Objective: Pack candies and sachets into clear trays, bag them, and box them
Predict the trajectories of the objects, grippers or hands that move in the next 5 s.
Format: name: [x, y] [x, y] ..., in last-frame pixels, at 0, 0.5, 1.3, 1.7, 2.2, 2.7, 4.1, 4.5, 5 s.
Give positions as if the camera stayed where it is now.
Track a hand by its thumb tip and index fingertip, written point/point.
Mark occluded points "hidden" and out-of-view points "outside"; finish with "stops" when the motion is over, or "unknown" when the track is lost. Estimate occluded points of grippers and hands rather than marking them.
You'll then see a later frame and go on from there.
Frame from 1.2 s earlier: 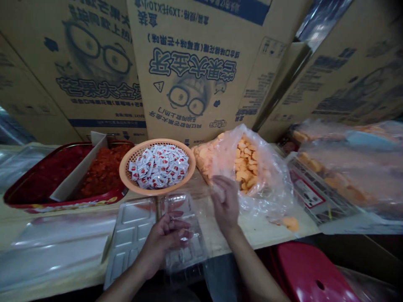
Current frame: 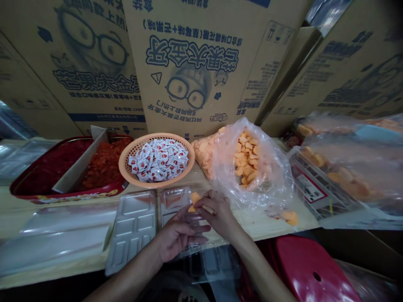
clear plastic compartment tray: [189, 231] [188, 234] [148, 249] [120, 245] [59, 244] [39, 246] [29, 251] [25, 253] [24, 249]
mango-shaped orange candy: [195, 200] [191, 205] [144, 209] [108, 212] [39, 226] [15, 228] outside outside outside
mango-shaped orange candy: hidden hidden [156, 204] [119, 206] [57, 213] [33, 215] [14, 224] [10, 226] [13, 224]
small orange gummy candies: hidden hidden hidden hidden hidden [92, 174] [9, 286] [24, 270] [22, 265]
left hand: [195, 235]/[197, 208] [187, 237]/[190, 211] [139, 245]/[147, 215] [99, 252]/[110, 220] [35, 263]/[41, 235] [18, 262]/[19, 237] [4, 268]/[10, 240] outside/[2, 245] [2, 265]/[3, 243]
right hand: [198, 206]/[194, 208] [239, 172]/[235, 170] [162, 215]/[152, 212] [132, 203]/[113, 201] [85, 189]/[81, 185] [93, 179]/[89, 180] [7, 294]/outside outside [50, 181]/[53, 184]

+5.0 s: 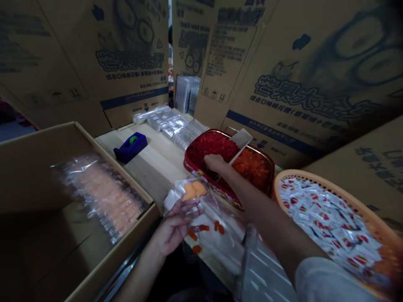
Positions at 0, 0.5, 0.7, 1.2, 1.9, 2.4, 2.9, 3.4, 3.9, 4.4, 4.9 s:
clear plastic compartment tray: [203, 218] [205, 222] [208, 228] [212, 229] [210, 230] [224, 252] [267, 279] [293, 299] [285, 293] [279, 288] [253, 272]
mango-shaped orange candy: [189, 191] [191, 195] [195, 199] [197, 199] [197, 201] [215, 214] [257, 232] [278, 243] [272, 241] [264, 238] [240, 227]
mango-shaped orange candy: [199, 189] [202, 194] [206, 199] [208, 198] [209, 199] [229, 216] [274, 238] [293, 246] [288, 247] [281, 242] [255, 229]
small orange gummy candies: [202, 233] [201, 241] [205, 246] [209, 247] [208, 247] [221, 274] [263, 299] outside outside outside [254, 297]
small red gummy candy: hidden [220, 237] [220, 249] [219, 247] [217, 249] [230, 280] outside outside outside outside outside
white and red sachet: hidden hidden hidden hidden hidden hidden [318, 233] [311, 261] [270, 268] [259, 269] [235, 256]
white and red sachet: hidden hidden hidden hidden hidden hidden hidden [336, 284] [316, 286] [292, 274] [267, 262]
left hand: [190, 219]/[191, 199] [193, 225]/[194, 203] [196, 229]/[200, 206] [197, 231]/[197, 204] [196, 232]/[197, 207] [208, 247]/[213, 222] [249, 264]/[251, 239] [273, 293]/[274, 250] [270, 298]/[268, 246] [264, 295]/[261, 246] [238, 278]/[235, 231]
right hand: [209, 161]/[207, 163] [223, 237]/[219, 238] [222, 254]/[218, 253] [236, 258]/[233, 255] [239, 247]/[237, 249] [300, 204]/[297, 194] [318, 241]/[316, 242] [332, 263]/[326, 264] [314, 271]/[303, 266] [307, 265]/[299, 259] [300, 272]/[285, 250]

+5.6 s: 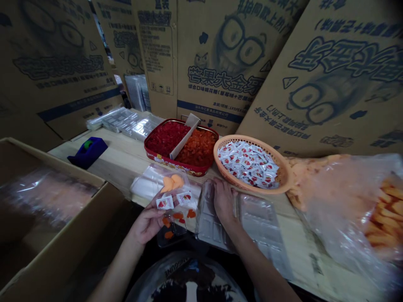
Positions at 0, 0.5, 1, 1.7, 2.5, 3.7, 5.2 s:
clear plastic compartment tray: [176, 206] [171, 206] [185, 213] [212, 209] [231, 210] [239, 155] [217, 169]
mango-shaped orange candy: [167, 184] [161, 183] [181, 181] [211, 178] [234, 179] [260, 142] [225, 143]
mango-shaped orange candy: [178, 181] [171, 181] [190, 181] [223, 182] [247, 185] [269, 152] [237, 150]
small orange gummy candies: [177, 220] [171, 219] [184, 227] [207, 221] [226, 223] [220, 161] [208, 182]
small red gummy candy: [182, 221] [177, 219] [188, 224] [207, 231] [224, 231] hidden [204, 188]
white and red sachet: [164, 203] [160, 203] [173, 208] [203, 196] [222, 197] [238, 143] [208, 160]
white and red sachet: [184, 197] [179, 197] [195, 200] [224, 206] [245, 210] [248, 167] [227, 172]
clear plastic tray lid: [215, 216] [215, 217] [187, 208] [212, 207] [229, 208] [239, 154] [216, 167]
clear plastic sleeve bag: hidden [147, 188] [147, 188] [147, 188] [174, 189] [213, 202] [206, 214]
left hand: [164, 213]/[167, 188] [158, 209]/[161, 187] [169, 207]/[174, 191] [191, 178]/[194, 176] [187, 180]/[187, 177] [198, 200]/[185, 198] [189, 193]/[183, 191]
right hand: [218, 186]/[214, 180] [220, 185]/[216, 187] [166, 172]/[167, 173] [222, 193]/[220, 187] [244, 196]/[243, 189] [261, 156]/[256, 153] [232, 161]/[233, 155]

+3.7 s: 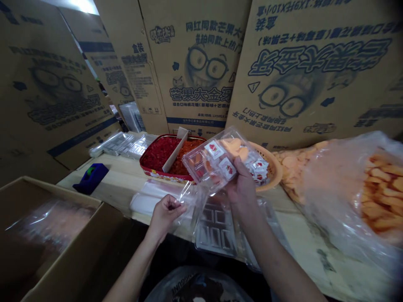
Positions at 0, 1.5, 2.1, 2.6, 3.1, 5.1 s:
clear plastic compartment tray: [217, 159] [198, 176] [188, 186] [187, 203] [195, 227] outside
mango-shaped orange candy: [232, 145] [202, 151] [184, 164] [181, 179] [191, 200] outside
mango-shaped orange candy: [241, 153] [212, 155] [196, 165] [193, 178] [206, 201] outside
small orange gummy candies: [201, 168] [191, 188] [184, 202] [185, 223] [192, 252] hidden
small red gummy candy: hidden [189, 195] [184, 210] [186, 232] [192, 264] hidden
white and red sachet: [214, 149] [189, 168] [179, 184] [174, 201] [183, 227] hidden
white and red sachet: [227, 169] [208, 177] [198, 186] [196, 202] [207, 229] hidden
clear plastic tray lid: [217, 159] [198, 174] [187, 186] [187, 202] [195, 226] outside
clear plastic sleeve bag: [189, 206] [181, 217] [177, 212] [175, 233] [186, 265] outside
left hand: [187, 207]/[176, 207] [176, 202]/[173, 201] [174, 184]/[179, 183] [174, 185]/[183, 188] [182, 182]/[187, 180] outside
right hand: [235, 157]/[232, 155] [209, 166]/[211, 160] [196, 173]/[194, 167] [202, 171]/[199, 169] [203, 186]/[202, 186] unknown

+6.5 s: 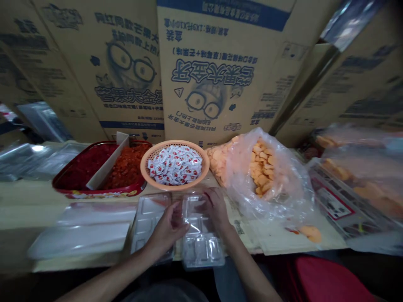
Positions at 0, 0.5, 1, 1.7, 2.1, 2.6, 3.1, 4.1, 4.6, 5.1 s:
clear plastic compartment tray: [201, 229] [207, 226] [211, 223] [226, 224] [221, 232] [218, 240] [214, 225] [203, 232] [179, 234] [146, 240]
large plastic bag of orange candies: [261, 173] [257, 171] [255, 169] [256, 172] [256, 174] [256, 172] [253, 174] stops
mango-shaped orange candy: hidden hidden hidden hidden hidden hidden hidden [202, 201] [172, 200] [148, 203]
mango-shaped orange candy: hidden hidden hidden hidden hidden hidden hidden hidden [254, 161] [161, 201]
left hand: [189, 224]/[184, 203] [216, 227]/[210, 212] [210, 225]/[206, 215] [225, 237]/[225, 228] [218, 245]/[218, 238] [215, 256]/[216, 247] [208, 221]/[208, 207] [203, 225]/[203, 206] [172, 229]/[175, 207] [144, 236]/[150, 210]
right hand: [203, 194]/[199, 192] [269, 167]/[267, 164] [293, 152]/[285, 158] unknown

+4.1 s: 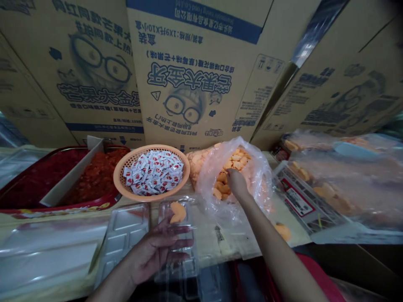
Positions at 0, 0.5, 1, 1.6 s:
clear plastic compartment tray: [176, 250] [151, 256] [114, 267] [71, 262]
mango-shaped orange candy: [178, 212] [145, 214] [115, 221] [65, 224]
mango-shaped orange candy: hidden [230, 166] [132, 217] [84, 214]
left hand: [177, 240]/[180, 217] [142, 249]/[148, 222] [105, 264]/[118, 229] [57, 260]/[69, 232]
right hand: [229, 175]/[225, 173] [226, 166]/[232, 163] [130, 212]/[129, 209] [147, 176]/[151, 170]

